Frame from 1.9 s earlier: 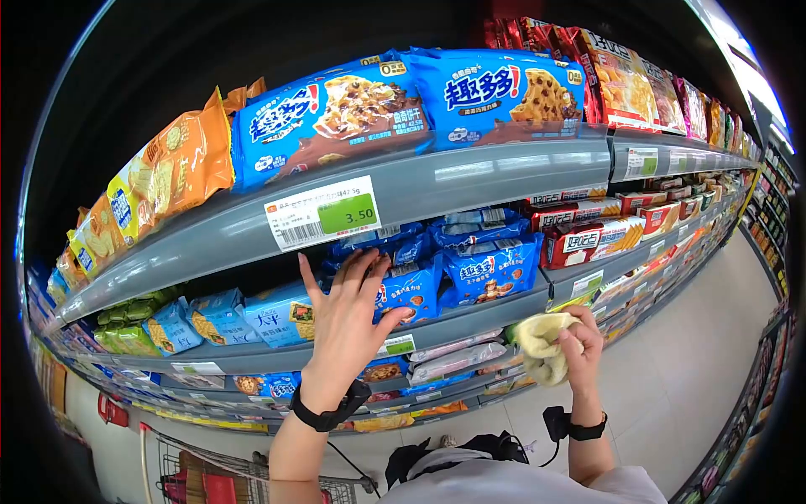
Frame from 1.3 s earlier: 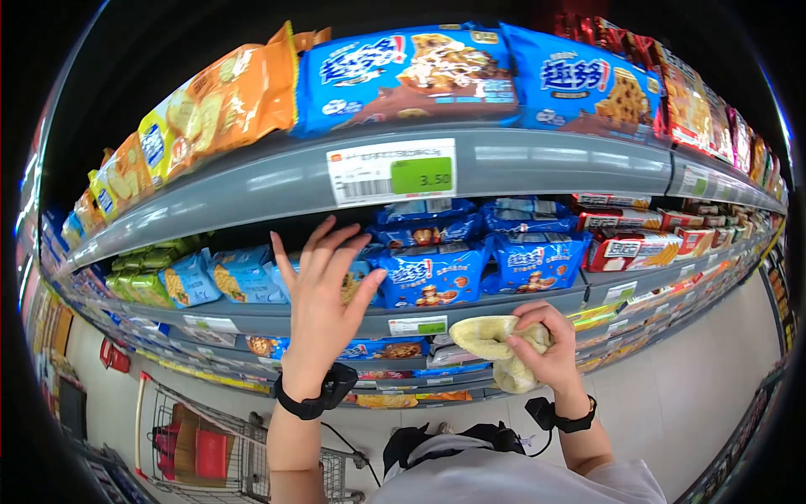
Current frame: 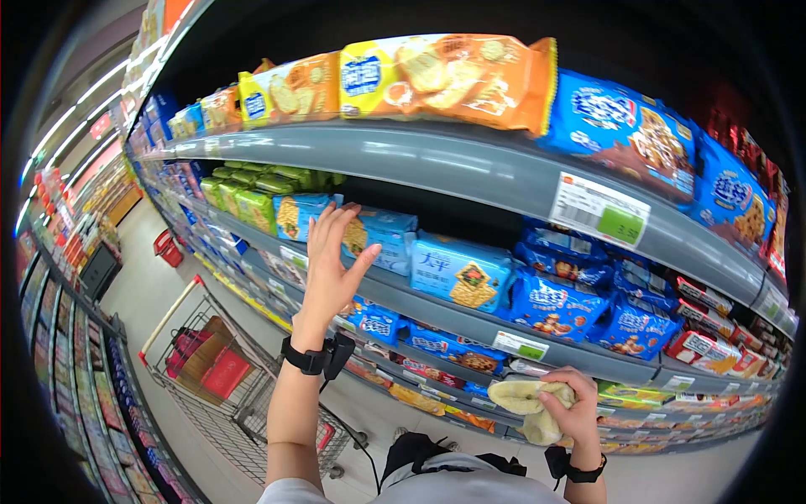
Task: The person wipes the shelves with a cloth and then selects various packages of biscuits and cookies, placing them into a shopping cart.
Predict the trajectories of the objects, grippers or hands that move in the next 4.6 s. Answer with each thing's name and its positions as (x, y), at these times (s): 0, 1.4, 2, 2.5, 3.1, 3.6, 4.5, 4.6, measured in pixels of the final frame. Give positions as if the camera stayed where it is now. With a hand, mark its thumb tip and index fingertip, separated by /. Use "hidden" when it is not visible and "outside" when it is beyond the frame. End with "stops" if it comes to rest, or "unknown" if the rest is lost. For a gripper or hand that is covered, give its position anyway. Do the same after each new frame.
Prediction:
pale yellow cloth: (533, 407) (403, 315) (401, 319) (384, 325) (314, 363) (304, 380) outside outside
wire shopping cart with red trim: (237, 388) (237, 388) (237, 388) (237, 388) (225, 385) (223, 382) (218, 368) (220, 361)
left hand: (375, 250)/(355, 209) (346, 241)/(344, 208) (339, 235)/(332, 195) (309, 258)/(295, 218) (280, 427)/(273, 416) (275, 451)/(270, 447) (263, 448)/(257, 435) (263, 446)/(254, 430)
right hand: (540, 395)/(547, 380) (412, 303)/(437, 245) (408, 308)/(437, 250) (403, 319)/(414, 250) (324, 356)/(315, 336) (313, 369)/(307, 352) (269, 501)/(271, 492) (268, 503)/(272, 496)

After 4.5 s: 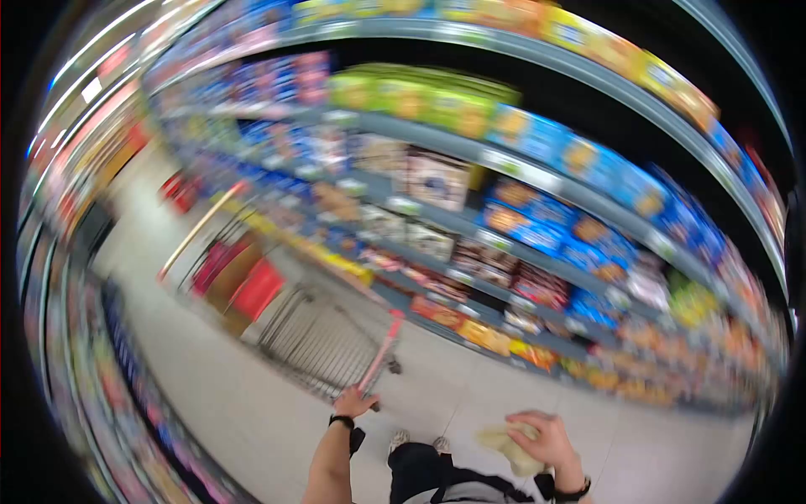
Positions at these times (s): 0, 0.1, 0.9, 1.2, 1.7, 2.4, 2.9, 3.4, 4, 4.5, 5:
pale yellow cloth: (514, 447) (513, 448) (518, 468) (575, 460) (666, 435) (700, 322) (700, 331) (737, 325) (747, 319) (732, 308) (732, 306)
wire shopping cart with red trim: (290, 312) (293, 304) (302, 319) (327, 331) (399, 339) (458, 359) (512, 382) (541, 376) (745, 329) stops
left hand: (381, 398)/(359, 386) (380, 396)/(354, 380) (401, 413)/(370, 390) (419, 409)/(383, 390) (447, 399)/(426, 387) (520, 445)/(488, 433) (563, 450)/(539, 445) (582, 444)/(567, 437) (738, 258)/(736, 234) (733, 266)/(728, 238) (736, 266)/(723, 241)
right hand: (510, 431)/(511, 418) (509, 435)/(512, 423) (534, 447)/(535, 443) (612, 446)/(595, 442) (678, 431)/(676, 422) (701, 323)/(710, 322) (701, 333)/(707, 321) (741, 323)/(741, 329) (745, 305)/(751, 280) (736, 283)/(737, 274) (737, 284)/(739, 276)

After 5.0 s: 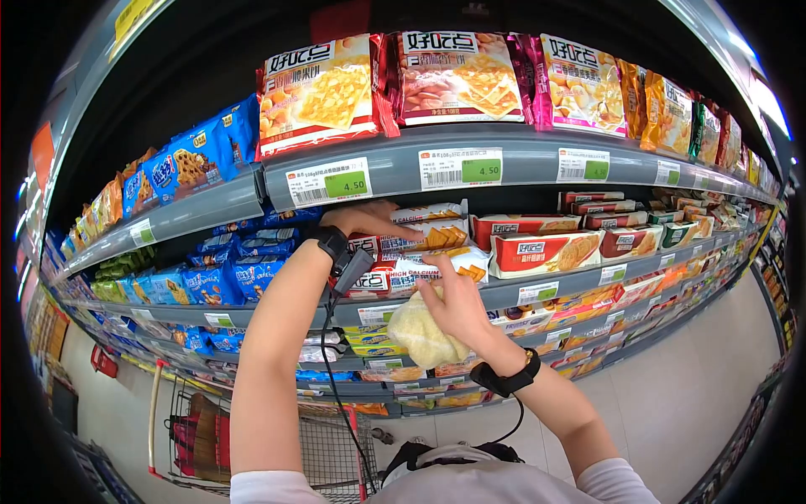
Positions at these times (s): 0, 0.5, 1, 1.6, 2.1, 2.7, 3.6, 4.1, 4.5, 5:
pale yellow cloth: (426, 331) (427, 333) (418, 332) (449, 429) (388, 483) (270, 465) (290, 467) (302, 468) (468, 486) (555, 404)
bunch of red-and-white high-calcium cracker packs: (419, 249) (422, 249) (429, 250) (426, 339) (331, 455) (249, 450) (278, 446) (274, 454) stops
pair of bright red-and-cream biscuit packs: (542, 247) (542, 247) (542, 247) (542, 247) (542, 247) (542, 247) (542, 247) (542, 247) (542, 247) (558, 250)
left hand: (418, 245)/(399, 212) (405, 257)/(407, 201) (419, 257)/(407, 187) (424, 356)/(405, 267) (335, 463)/(291, 437) (250, 451)/(240, 444) (290, 454)/(269, 450) (285, 447)/(282, 439) (414, 457)/(400, 423) (561, 263)/(534, 191)
right hand: (423, 283)/(430, 262) (422, 287)/(429, 266) (432, 305)/(431, 284) (471, 400)/(457, 396) (373, 467)/(357, 463) (252, 451)/(247, 444) (283, 458)/(283, 452) (292, 442)/(290, 440) (467, 453)/(455, 445) (569, 361)/(558, 352)

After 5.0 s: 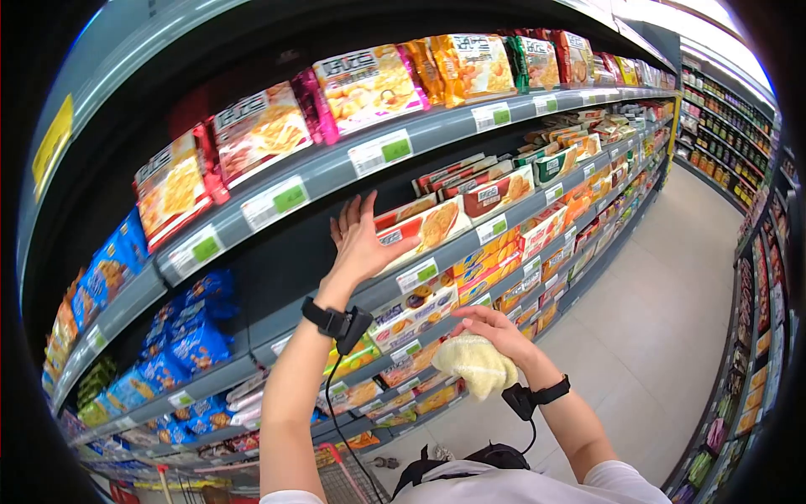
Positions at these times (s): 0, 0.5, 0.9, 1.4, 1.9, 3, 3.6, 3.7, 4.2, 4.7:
pale yellow cloth: (475, 364) (484, 297) (441, 309) (349, 393) (327, 494) (320, 475) (470, 354) (487, 337) (546, 344) (599, 244)
wire shopping cart with red trim: (271, 483) (271, 483) (271, 483) (271, 483) (271, 483) (239, 503) outside outside (362, 502) (398, 472)
bunch of red-and-white high-calcium cracker packs: outside outside outside outside outside outside outside outside outside (408, 483)
pair of bright red-and-cream biscuit packs: (418, 229) (410, 234) (359, 268) (252, 472) (312, 493) (325, 503) outside outside (421, 486) (451, 454)
left hand: (413, 239)/(367, 191) (425, 238)/(389, 212) (382, 276)/(336, 240) (261, 476)/(228, 476) (309, 497)/(306, 503) (359, 501)/outside outside outside (483, 475)/(478, 490) (506, 436)/(490, 435)
right hand: (466, 320)/(454, 317) (473, 251)/(460, 243) (420, 261)/(409, 261) (300, 362)/(294, 366) (293, 475)/(305, 479) (324, 468)/(322, 458) (466, 346)/(458, 334) (484, 318)/(477, 308) (542, 324)/(537, 314) (597, 215)/(589, 209)

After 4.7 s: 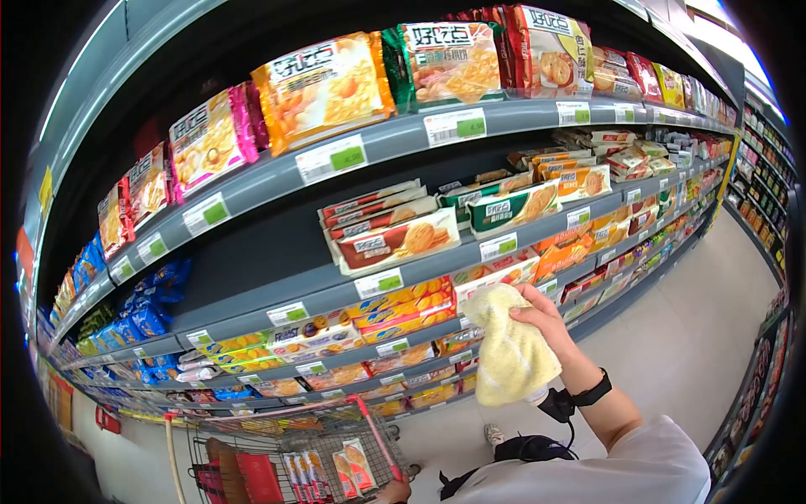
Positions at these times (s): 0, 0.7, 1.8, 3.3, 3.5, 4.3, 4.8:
pale yellow cloth: (510, 346) (358, 372) (251, 260) stops
bunch of brown-and-cream biscuit packs: (388, 228) (388, 228) (372, 232) (356, 235) (357, 235) (343, 228) (313, 351)
left hand: (406, 473)/(395, 466) (392, 405)/(311, 372) (345, 201)/(340, 197) (319, 232)/(310, 212) (319, 228)/(307, 211) (292, 213)/(287, 204) (257, 351)/(254, 341)
right hand: (512, 310)/(506, 295) (366, 324)/(353, 312) (405, 255)/(376, 206) (387, 246)/(403, 202) (388, 245)/(404, 201) (377, 222)/(378, 183) (368, 335)/(341, 297)

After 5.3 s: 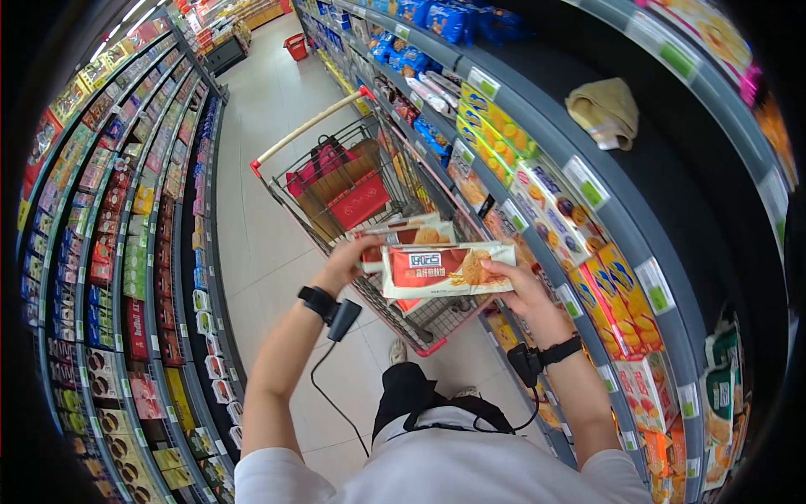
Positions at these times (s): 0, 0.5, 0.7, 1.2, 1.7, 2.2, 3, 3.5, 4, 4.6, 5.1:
bunch of brown-and-cream biscuit packs: (435, 261) (414, 266) (408, 278) (416, 282) (416, 282) (416, 282) (416, 282) (416, 282) (416, 282) (416, 282) hidden
bunch of green-and-cream biscuit packs: (722, 378) (722, 378) (722, 378) (722, 378) (722, 378) (722, 378) (726, 388) (726, 381) (727, 369) (730, 356) (686, 370)
left hand: (378, 241)/(378, 239) (386, 255)/(375, 255) (384, 264)/(376, 259) (411, 251)/(412, 245) (601, 414)/(621, 388) (763, 333)/(745, 302) (712, 400)/(752, 362) (715, 389)/(750, 358) (713, 362)/(744, 333) (713, 362)/(754, 282) (664, 414)/(690, 277)
right hand: (486, 264)/(484, 253) (435, 255)/(447, 258) (431, 269)/(447, 271) (442, 260)/(455, 257) (616, 414)/(628, 403) unknown

